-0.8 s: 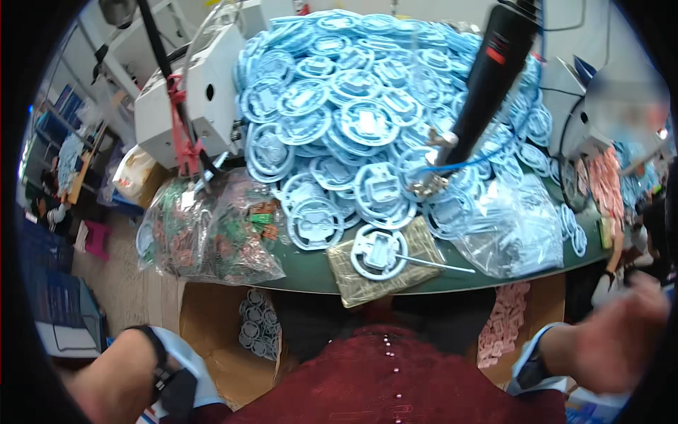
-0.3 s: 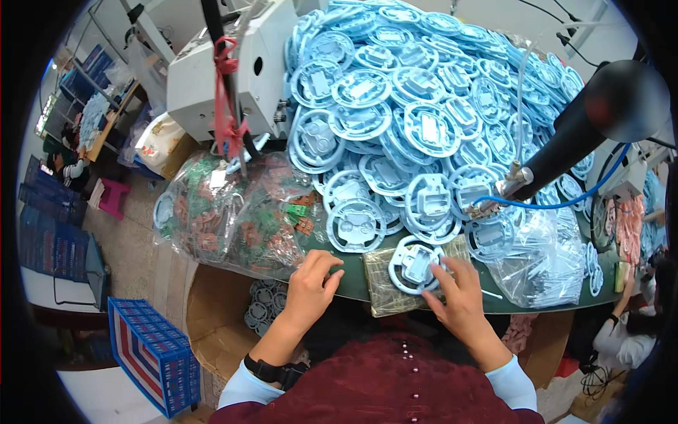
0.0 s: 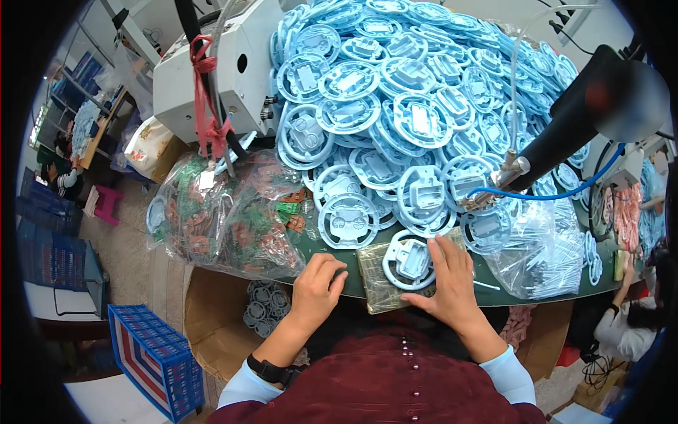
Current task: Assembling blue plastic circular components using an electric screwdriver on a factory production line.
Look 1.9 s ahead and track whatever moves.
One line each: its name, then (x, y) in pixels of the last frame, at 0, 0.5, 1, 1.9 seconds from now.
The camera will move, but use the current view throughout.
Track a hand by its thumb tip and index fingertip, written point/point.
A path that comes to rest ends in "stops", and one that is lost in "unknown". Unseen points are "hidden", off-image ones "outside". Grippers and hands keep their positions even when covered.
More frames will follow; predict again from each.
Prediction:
black electric screwdriver: (565, 127) (565, 127) (565, 127) (580, 168)
left hand: (343, 275)/(341, 267) (348, 263)/(349, 254) (399, 301)/(402, 264) (408, 300)/(407, 252)
right hand: (411, 293)/(433, 242) (426, 307)/(426, 269) (518, 241)/(537, 221) (533, 173)/(541, 116)

